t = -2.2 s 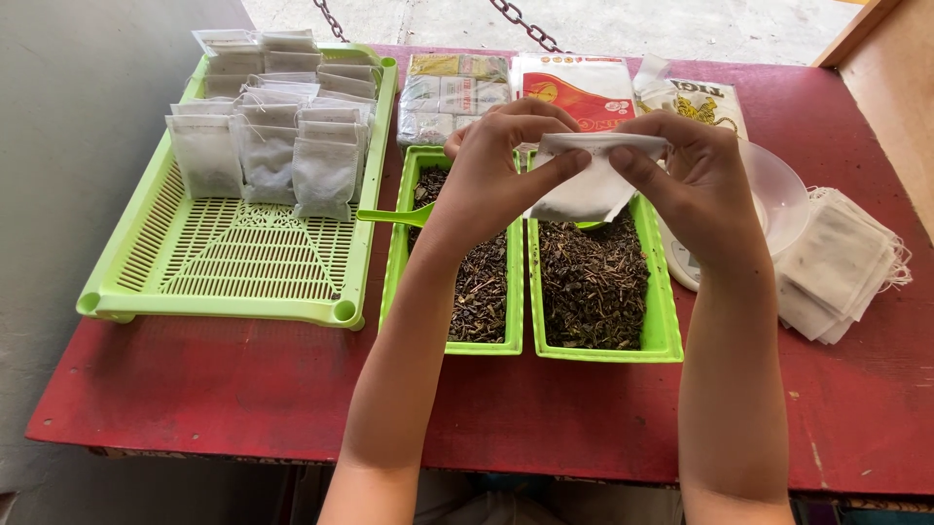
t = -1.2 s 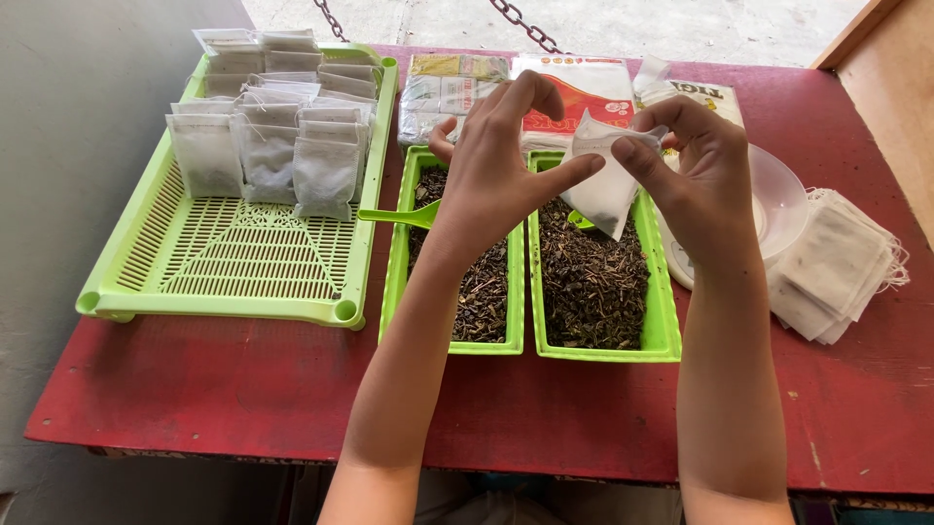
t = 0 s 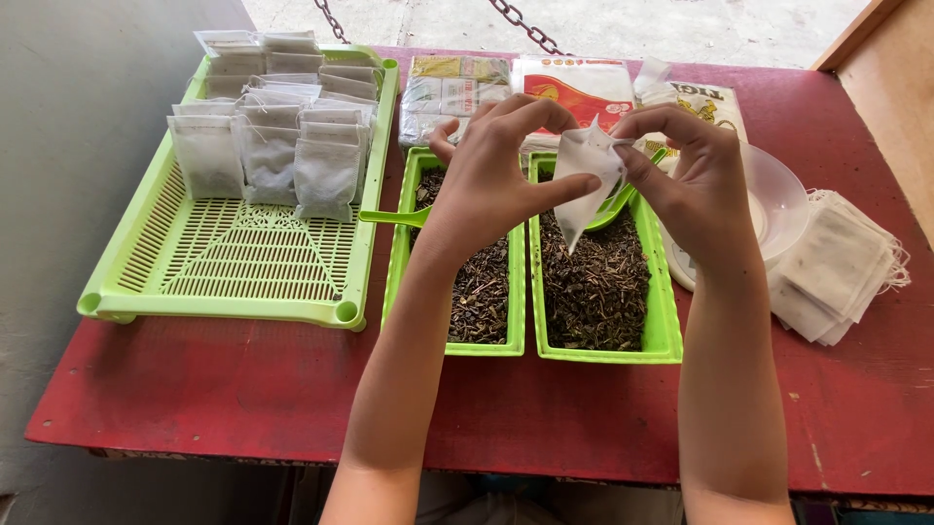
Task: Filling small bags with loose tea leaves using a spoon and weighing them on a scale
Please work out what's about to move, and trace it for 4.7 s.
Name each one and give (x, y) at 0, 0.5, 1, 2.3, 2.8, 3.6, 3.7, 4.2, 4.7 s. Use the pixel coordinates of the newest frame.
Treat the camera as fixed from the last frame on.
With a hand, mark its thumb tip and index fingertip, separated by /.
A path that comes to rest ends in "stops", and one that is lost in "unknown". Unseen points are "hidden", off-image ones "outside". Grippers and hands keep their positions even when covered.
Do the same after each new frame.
small white tea bag: (584, 178) (576, 184) (573, 194) (575, 176) (557, 173) (554, 181) (553, 181) (552, 186) (541, 199)
green plastic spoon: (616, 201) (616, 201) (616, 201) (616, 201) (616, 201) (615, 199) (616, 191) (617, 205) (643, 190)
left hand: (600, 187)/(573, 141) (585, 158)/(573, 154) (590, 163)/(568, 166) (566, 226)/(542, 205) (531, 214)/(519, 184) (531, 220)/(517, 194) (530, 220)/(516, 195) (539, 230)/(513, 205) (519, 243)/(494, 225)
right hand: (613, 147)/(617, 141) (611, 153)/(618, 147) (603, 163)/(606, 155) (663, 158)/(658, 119) (653, 175)/(646, 153) (628, 168)/(619, 167) (636, 166)/(628, 162) (639, 164)/(637, 191) (692, 135)/(674, 151)

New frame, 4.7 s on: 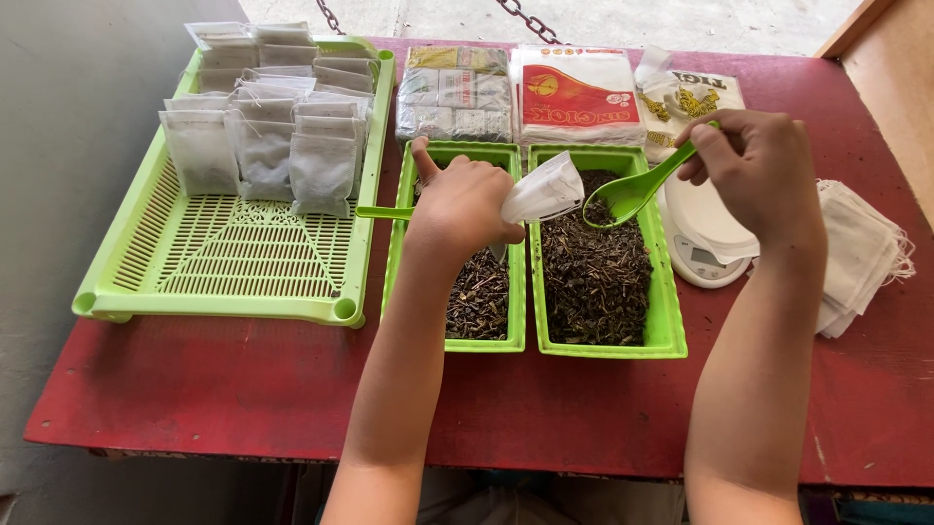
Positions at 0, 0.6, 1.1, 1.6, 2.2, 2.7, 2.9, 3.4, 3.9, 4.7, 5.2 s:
small white tea bag: (541, 193) (559, 207) (557, 196) (538, 188) (541, 188) (541, 191) stops
green plastic spoon: (647, 182) (668, 143) (664, 117) (629, 189) (619, 203) (644, 190) (651, 186) (630, 192) (622, 193) (652, 175) (653, 178)
left hand: (519, 237)/(494, 219) (552, 255)/(519, 238) (566, 242)/(522, 233) (530, 229)/(493, 222) (535, 230)/(497, 220) (529, 235)/(495, 224) (529, 238)/(495, 227) stops
right hand: (696, 125)/(677, 142) (768, 95)/(731, 101) (786, 100)/(750, 97) (648, 155)/(642, 162) (648, 169)/(630, 183) (693, 144)/(674, 154) (709, 138)/(682, 150) (657, 157)/(646, 159) (668, 156)/(642, 172) (710, 133)/(684, 142) (705, 136)/(682, 146)

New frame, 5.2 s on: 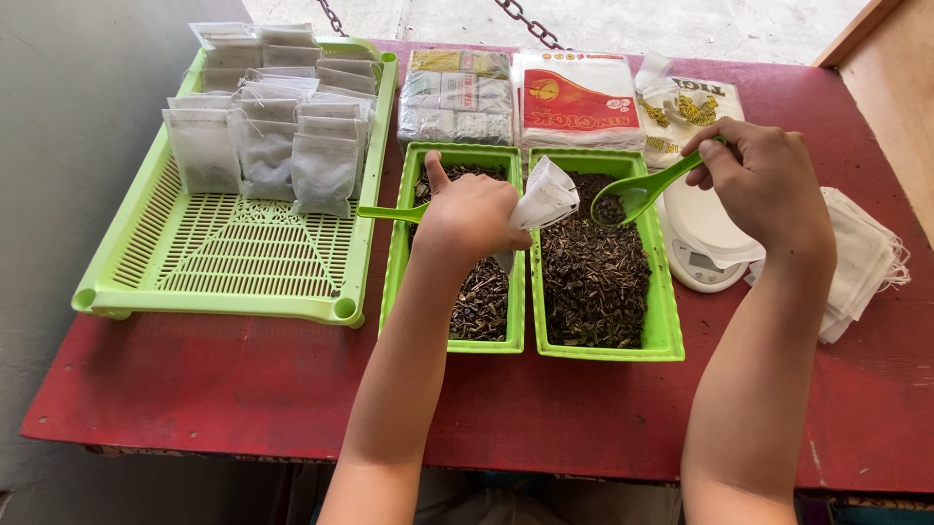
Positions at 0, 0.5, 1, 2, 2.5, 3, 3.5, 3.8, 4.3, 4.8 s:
small white tea bag: (541, 200) (541, 199) (543, 199) (547, 195) (535, 190) (540, 183) (560, 163) (576, 160) (595, 177) (584, 195)
green plastic spoon: (655, 182) (648, 192) (653, 161) (660, 115) (636, 202) (622, 215) stops
left hand: (525, 240)/(492, 234) (526, 240)/(493, 232) (525, 240)/(493, 233) (554, 238)/(507, 228) (532, 228)/(489, 225) (541, 216)/(496, 219) (556, 194)/(523, 208) (577, 198)/(546, 204) (565, 172)/(554, 179) (578, 186)/(575, 173)
right hand: (706, 142)/(683, 151) (695, 156)/(672, 167) (742, 121)/(708, 127) (766, 100)/(739, 97) (680, 172)/(661, 176) (664, 155)/(679, 137) (613, 201)/(614, 193) (595, 170)/(599, 165) (642, 149)/(641, 145) (598, 176)/(594, 173)

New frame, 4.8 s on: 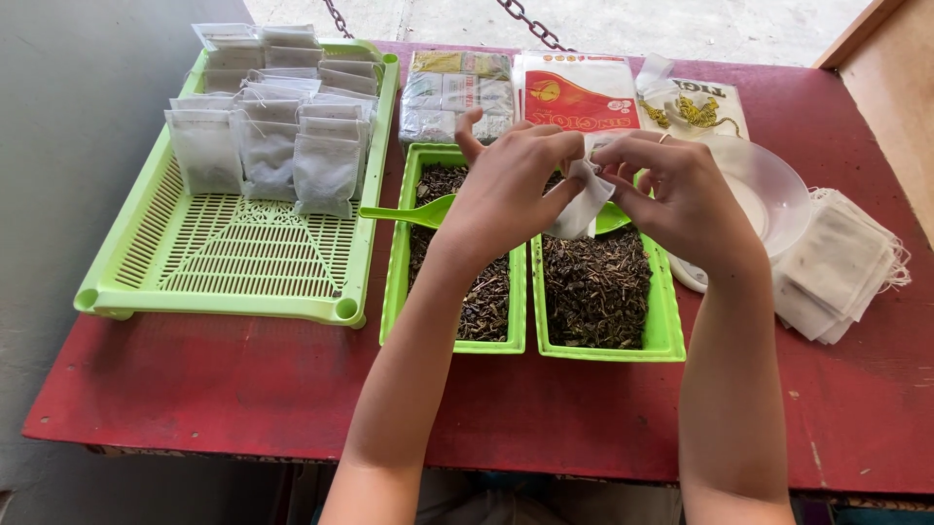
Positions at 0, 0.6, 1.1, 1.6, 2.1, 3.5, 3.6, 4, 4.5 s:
small white tea bag: (584, 195) (605, 157) (591, 134) (606, 116) (613, 114) (628, 142) stops
left hand: (578, 186)/(575, 174) (591, 222)/(560, 149) (580, 196)/(559, 196) (574, 197)/(568, 180) (572, 181)/(575, 183) (590, 204)/(567, 211) (587, 201)/(579, 210) (595, 201)/(584, 189) (585, 147)/(582, 177)
right hand: (598, 176)/(594, 173) (664, 133)/(665, 127) (642, 155)/(641, 133) (608, 178)/(606, 158) (603, 180)/(607, 155) (601, 171)/(605, 149) (604, 175)/(608, 132) (591, 176)/(602, 162) (611, 148)/(609, 128)

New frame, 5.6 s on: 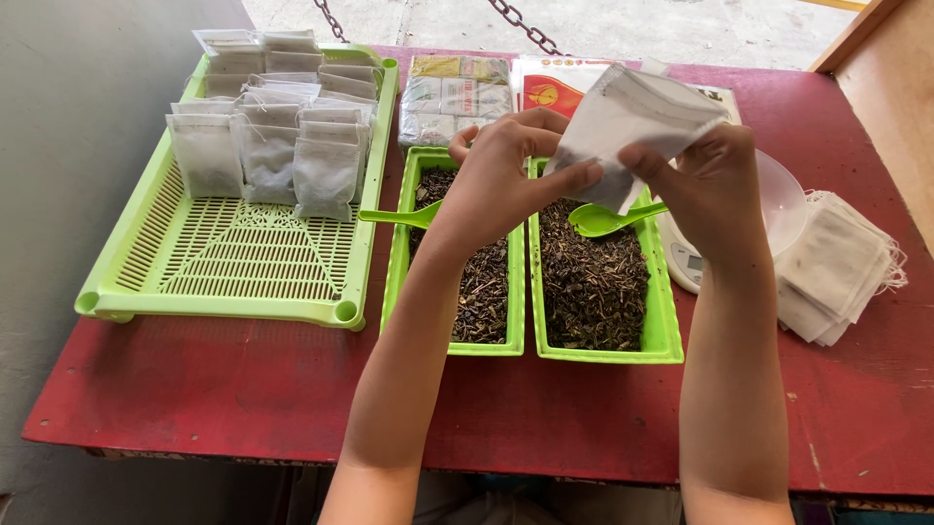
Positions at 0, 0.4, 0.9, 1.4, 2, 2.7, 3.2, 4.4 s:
small white tea bag: (628, 134) (619, 116) (616, 142) (614, 146) (614, 156) (599, 158) (588, 167) (571, 153)
left hand: (608, 170)/(593, 178) (592, 157)/(581, 151) (594, 160)/(591, 159) (595, 167)/(579, 148) (606, 200)/(583, 203) (586, 168)/(562, 176) (565, 144)/(557, 148) (540, 129)/(536, 131)
right hand: (620, 156)/(626, 150) (600, 192)/(603, 158) (608, 160)/(612, 141) (614, 169)/(608, 152) (609, 175)/(618, 143) (612, 167)/(614, 162) (629, 144)/(617, 146) (620, 129)/(627, 132)

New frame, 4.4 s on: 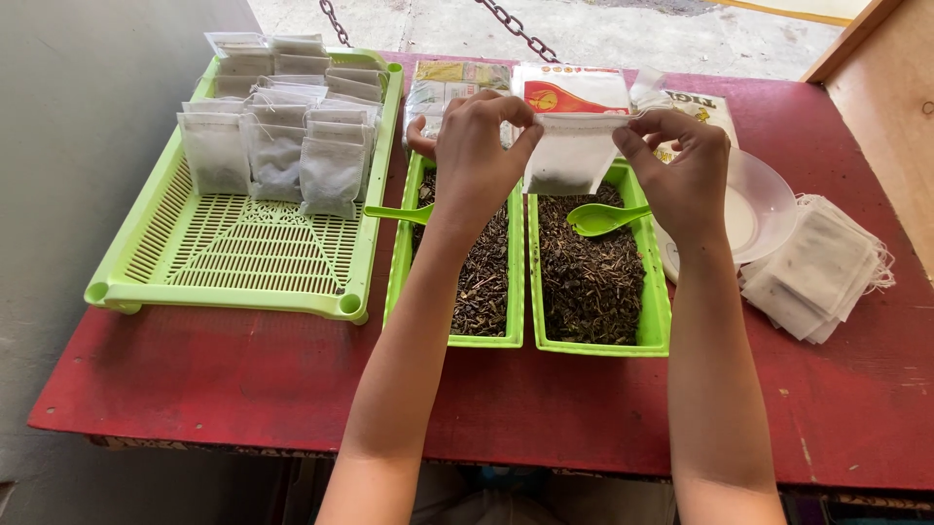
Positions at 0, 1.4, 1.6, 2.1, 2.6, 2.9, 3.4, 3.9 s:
small white tea bag: (571, 153) (738, 175) (733, 178) (725, 166) stops
left hand: (542, 130)/(538, 132) (715, 136)/(714, 146) (712, 144)/(709, 143) (703, 136)/(702, 114) (696, 130)/(700, 130) (694, 147)/(687, 137) (697, 145)/(698, 141) (713, 130)/(712, 133)
right hand: (618, 131)/(625, 134) (788, 172)/(789, 170) (784, 176)/(786, 171) (796, 175)/(801, 160) (798, 168)/(796, 157) (772, 171)/(776, 162) (761, 168)/(759, 159) (777, 157)/(782, 155)

